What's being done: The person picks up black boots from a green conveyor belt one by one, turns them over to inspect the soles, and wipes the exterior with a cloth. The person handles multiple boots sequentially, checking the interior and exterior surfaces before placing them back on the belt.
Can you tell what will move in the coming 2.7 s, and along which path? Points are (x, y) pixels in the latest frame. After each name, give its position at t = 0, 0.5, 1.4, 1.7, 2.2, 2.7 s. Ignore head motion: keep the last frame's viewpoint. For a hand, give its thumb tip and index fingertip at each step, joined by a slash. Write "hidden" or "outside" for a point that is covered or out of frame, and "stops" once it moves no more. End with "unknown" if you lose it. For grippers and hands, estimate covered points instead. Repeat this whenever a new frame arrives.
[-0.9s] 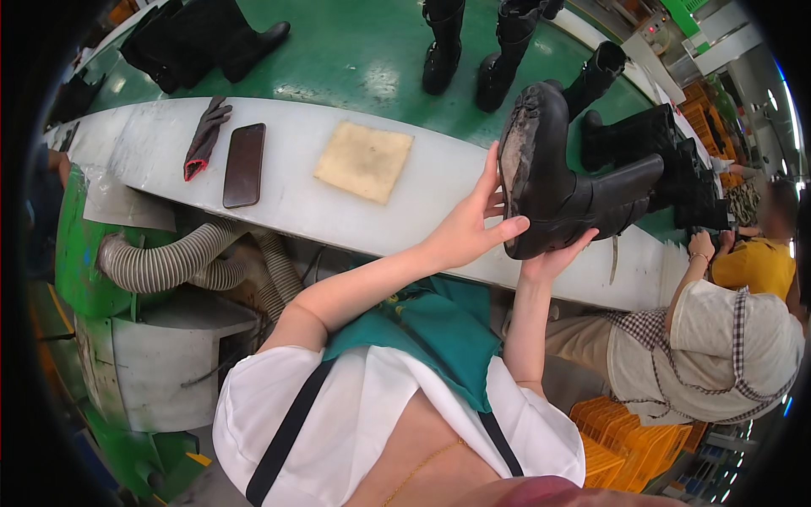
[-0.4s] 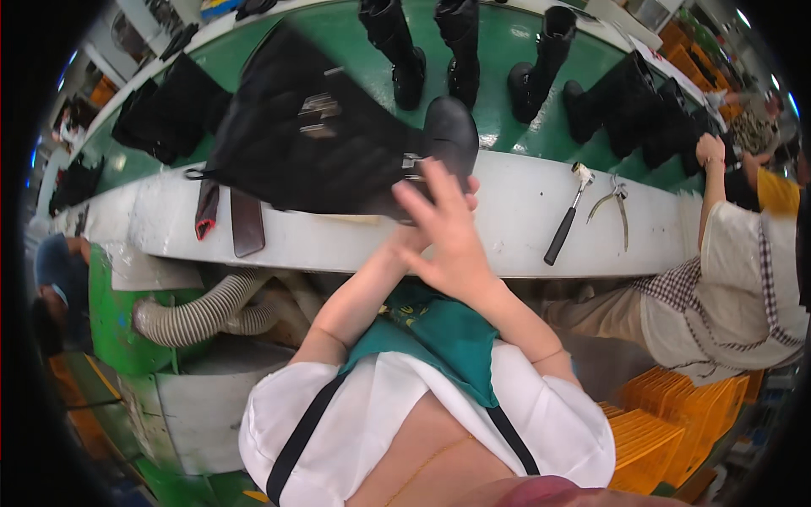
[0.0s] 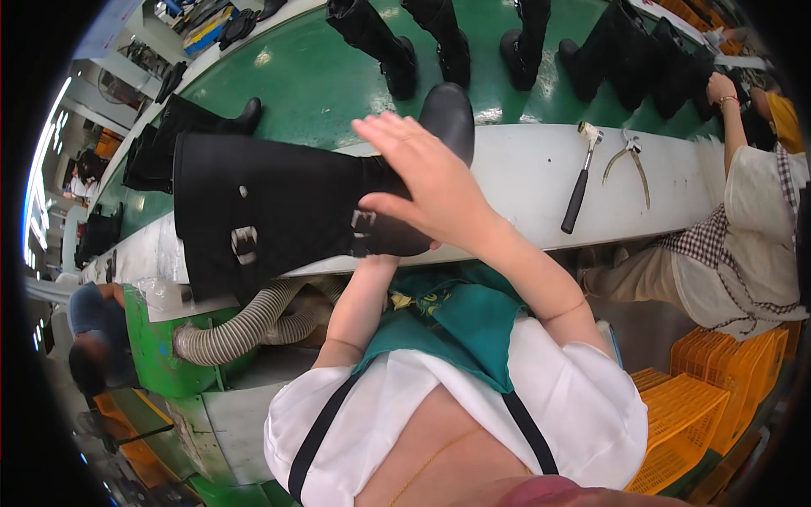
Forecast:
black quilted boot with buckles: (323, 203) (323, 232) (360, 190) (363, 196) (369, 197) (374, 189)
left hand: (395, 177)/(419, 166) (386, 201)/(382, 186) (377, 233)/(383, 206) (358, 217)/(376, 210) stops
right hand: (370, 203)/(362, 130) (320, 232)/(353, 182) (337, 156)/(354, 145) (421, 160)/(414, 146) (467, 143)/(464, 140) (467, 145)/(461, 142)

